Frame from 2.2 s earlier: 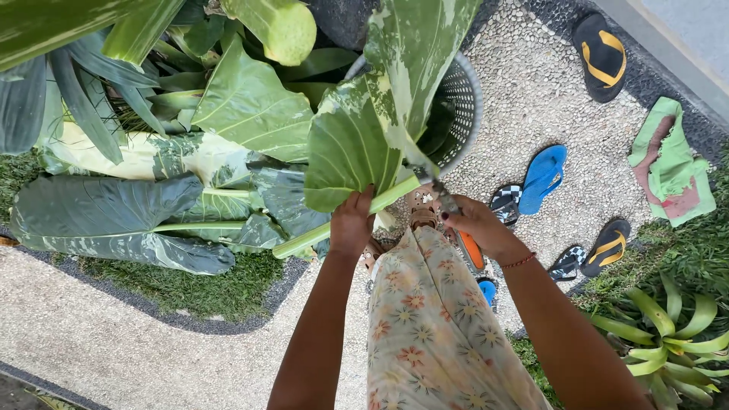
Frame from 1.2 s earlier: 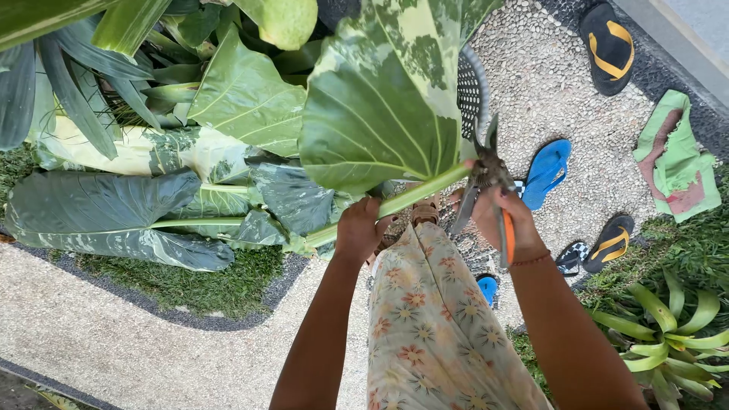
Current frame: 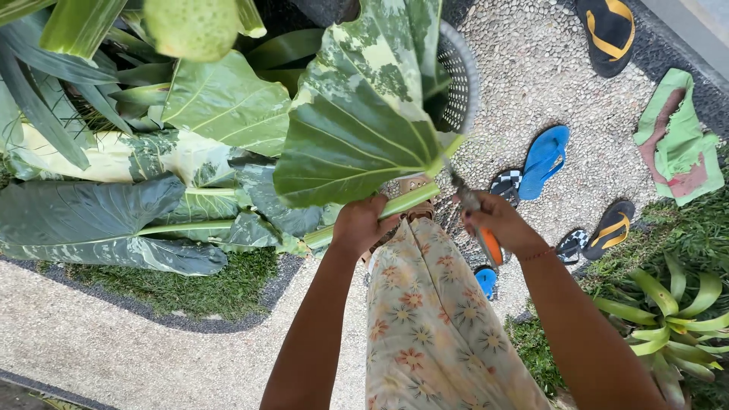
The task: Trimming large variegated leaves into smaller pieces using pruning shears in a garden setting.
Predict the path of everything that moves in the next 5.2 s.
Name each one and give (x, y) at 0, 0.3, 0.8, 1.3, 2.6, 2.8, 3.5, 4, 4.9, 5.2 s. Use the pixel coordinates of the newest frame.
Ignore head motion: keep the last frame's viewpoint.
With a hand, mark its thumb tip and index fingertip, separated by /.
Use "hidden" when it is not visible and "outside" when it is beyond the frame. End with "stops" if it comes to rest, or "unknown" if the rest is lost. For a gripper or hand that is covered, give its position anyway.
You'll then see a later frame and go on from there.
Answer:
orange and grey pruning shears: (472, 208) (450, 199) (391, 177) (440, 157) (414, 240) (423, 247) (436, 349) (432, 342) (446, 252) (444, 242)
large green and cream variegated leaf: (364, 114) (357, 126) (353, 113) (380, 106) (373, 178) stops
thick pale green leaf stalk: (370, 216) (356, 197) (293, 228) (353, 134) (367, 190) (364, 181) (349, 197) (351, 190) (396, 203) (395, 193)
left hand: (397, 217)/(383, 206) (363, 209)/(355, 204) (302, 209)/(273, 215) (370, 148)/(347, 131) (364, 209)/(350, 190) (359, 211)/(359, 206) (328, 181)/(356, 179) (330, 181)/(360, 174) (385, 228)/(384, 214) (381, 219)/(382, 206)
right hand: (469, 218)/(456, 201) (437, 190)/(436, 172) (367, 171)/(370, 172) (430, 136)/(427, 145) (409, 260)/(401, 214) (414, 272)/(406, 229) (448, 397)/(410, 331) (440, 376)/(408, 323) (442, 275)/(425, 233) (436, 263)/(423, 233)

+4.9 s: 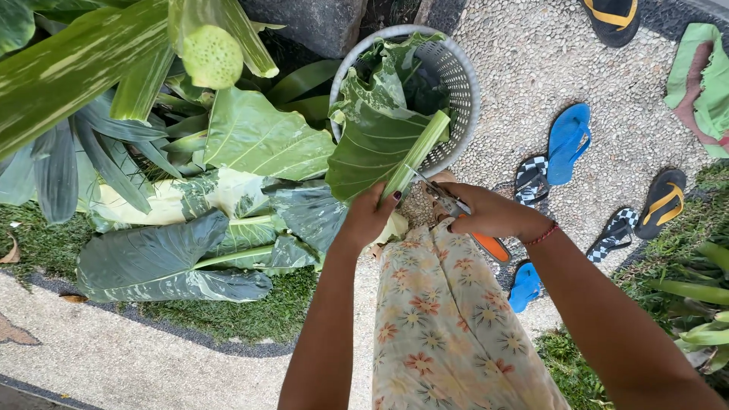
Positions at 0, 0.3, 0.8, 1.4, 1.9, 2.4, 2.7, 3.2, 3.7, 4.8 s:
orange and grey pruning shears: (456, 208) (454, 202) (449, 210) (459, 193) (456, 187) (454, 175) (448, 211) (450, 207) (453, 211) (460, 213)
thick pale green leaf stalk: (404, 173) (403, 165) (397, 176) (413, 179) (398, 194) (405, 195) (397, 179) stops
left hand: (396, 197)/(395, 187) (393, 189)/(394, 181) (388, 185)/(397, 189) (399, 184)/(413, 198) (408, 201)/(408, 183) (404, 210)/(410, 209) (401, 203)/(393, 192) (399, 206)/(390, 192) (396, 206)/(400, 188) (397, 211)/(403, 207)
right hand: (454, 229)/(435, 196) (449, 221)/(433, 198) (450, 227)/(442, 190) (456, 218)/(432, 180) (452, 209)/(439, 174) (453, 194)/(432, 164) (440, 230)/(429, 199) (447, 229)/(434, 208) (450, 232)/(435, 213) (460, 236)/(434, 203)

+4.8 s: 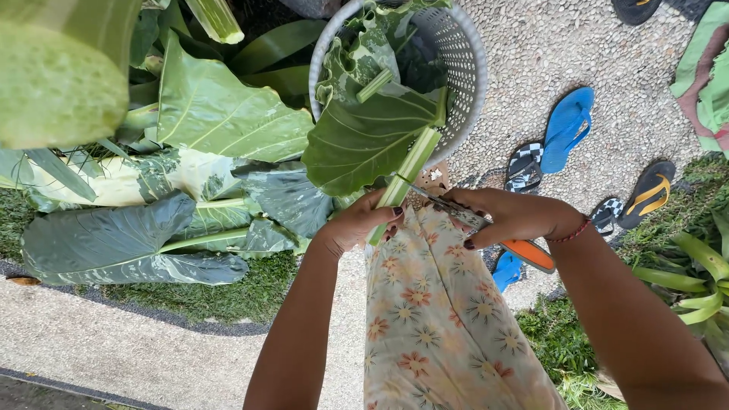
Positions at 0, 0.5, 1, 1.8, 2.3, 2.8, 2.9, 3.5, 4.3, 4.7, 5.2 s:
orange and grey pruning shears: (469, 219) (463, 208) (446, 201) (443, 188) (248, 122) (244, 174) (240, 217) (353, 299) (446, 199) (371, 234) (323, 253)
thick pale green leaf stalk: (403, 182) (414, 182) (404, 184) (354, 86) hidden hidden hidden hidden hidden hidden hidden
light green veined leaf piece: (222, 112) (222, 112) (222, 112) (222, 112) (76, 137) (89, 153) (68, 183) (200, 194) (374, 75) (392, 104) (392, 104)
left hand: (399, 213)/(404, 206) (412, 209)/(423, 204) (407, 201)/(400, 195) (386, 169)/(356, 135) (243, 176)/(228, 168) (260, 221)/(259, 215) (250, 234)/(276, 223) (245, 215)/(247, 197) (374, 159)/(366, 150) (364, 253)/(363, 216) (329, 256)/(327, 240)
right hand: (469, 246)/(440, 204) (456, 236)/(433, 197) (444, 224)/(442, 194) (436, 197)/(421, 186) (224, 128)/(230, 108) (227, 180)/(216, 155) (225, 230)/(212, 202) (349, 339)/(326, 274) (433, 217)/(425, 149) (352, 224)/(353, 199) (325, 169)/(344, 140)

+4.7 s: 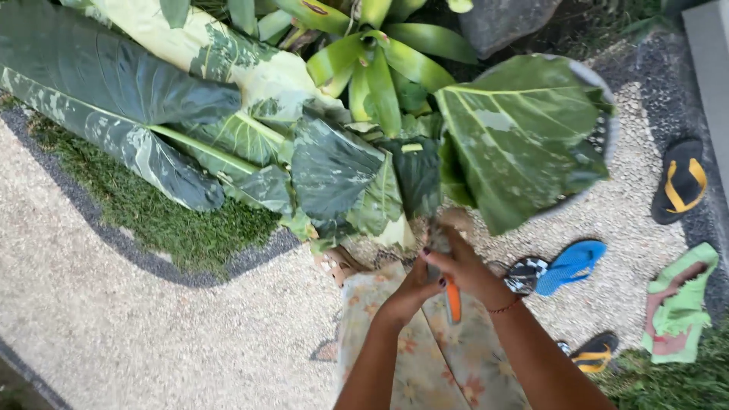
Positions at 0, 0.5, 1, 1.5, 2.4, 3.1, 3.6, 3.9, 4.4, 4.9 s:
orange and grey pruning shears: (444, 269) (344, 250) (348, 246) (351, 240) (355, 235) (364, 240) (409, 228) (400, 234) (380, 258) (352, 249)
dark green mottled leaf pieces: (338, 173) (338, 173) (351, 162) (395, 171) (365, 166) (514, 131) (501, 115) (525, 121) (458, 123) (458, 123)
left hand: (445, 285)/(435, 247) (355, 258)/(351, 240) (357, 251)/(348, 237) (362, 246)/(349, 233) (366, 246)/(350, 230) (375, 247)/(354, 225) (429, 245)/(401, 216) (420, 245)/(393, 224) (395, 261)/(379, 251) (360, 247)/(343, 246)
right hand: (433, 249)/(435, 226) (378, 175)/(408, 163) (395, 173)/(405, 169) (443, 177)/(475, 178) (407, 178)/(412, 171) (577, 205)/(581, 196) (479, 167)/(466, 141) (488, 162)/(490, 152) (478, 169)/(478, 164) (383, 171)/(412, 159)

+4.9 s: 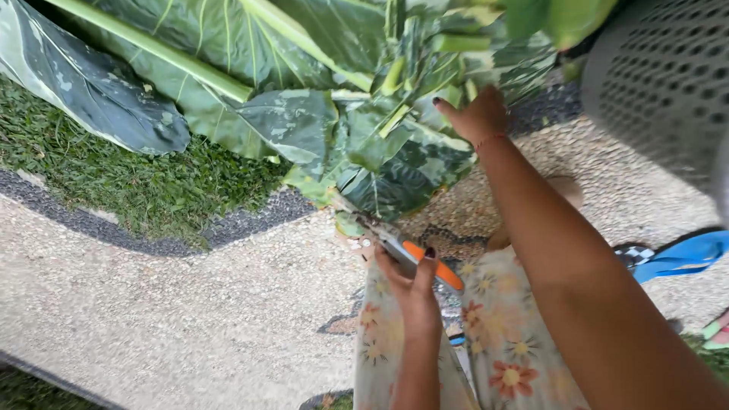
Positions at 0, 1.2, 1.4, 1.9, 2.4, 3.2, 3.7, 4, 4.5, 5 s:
orange and grey pruning shears: (404, 252) (407, 233) (403, 234) (439, 229) (447, 226) (361, 226) (353, 231) (347, 228) (350, 229) (392, 222)
handful of green stem cuttings: (458, 74) (444, 72) (455, 92) outside outside hidden hidden hidden hidden hidden
bunch of crumpled variegated leaf scraps: (370, 148) (370, 148) (370, 148) (370, 148) (370, 148) (370, 148) (371, 131) (369, 128) (371, 113) (440, 87)
left hand: (426, 257)/(381, 239) (434, 246)/(387, 220) (429, 246)/(382, 223) (466, 245)/(418, 218) (475, 241)/(434, 213) (390, 231)/(355, 216) (377, 232)/(344, 219) (374, 233)/(337, 221) (378, 232)/(343, 218) (427, 233)/(379, 211)
right hand: (438, 106)/(486, 91) (439, 98)/(463, 64) (440, 123)/(456, 97) outside outside (361, 112)/(346, 73) (409, 172)/(373, 131) (394, 133)/(362, 117) (392, 104)/(374, 92) (531, 62)/(551, 32)

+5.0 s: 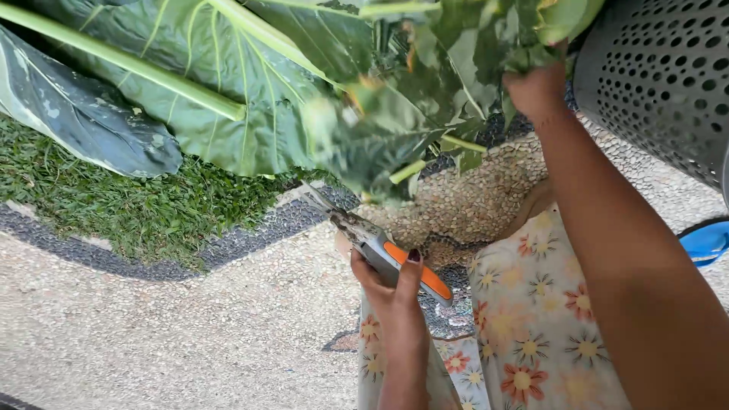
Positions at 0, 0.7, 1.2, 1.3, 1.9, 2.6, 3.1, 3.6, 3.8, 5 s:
orange and grey pruning shears: (378, 249) (376, 252) (356, 254) (353, 256) (328, 258) (321, 256) (330, 250) (338, 242) (337, 249) (601, 255)
bunch of crumpled variegated leaf scraps: (416, 108) (397, 119) (357, 139) (357, 135) (344, 120) (311, 137) (349, 133) (386, 120) (409, 116) outside
left hand: (414, 259)/(365, 238) (408, 257)/(363, 241) (385, 261)/(341, 248) (382, 262)/(338, 249) (354, 261)/(316, 254) (348, 258)/(308, 254) (357, 253)/(316, 247) (369, 245)/(325, 233) (372, 259)/(320, 242) (675, 323)/(558, 255)
right hand: (503, 76)/(519, 46) (452, 135)/(470, 119) (368, 195)/(379, 166) (370, 181)/(384, 166) (367, 140)/(396, 109) (334, 170)/(351, 146) (380, 150)/(389, 139) (412, 131)/(420, 108) (426, 152)/(436, 128) (653, 104)/(664, 61)

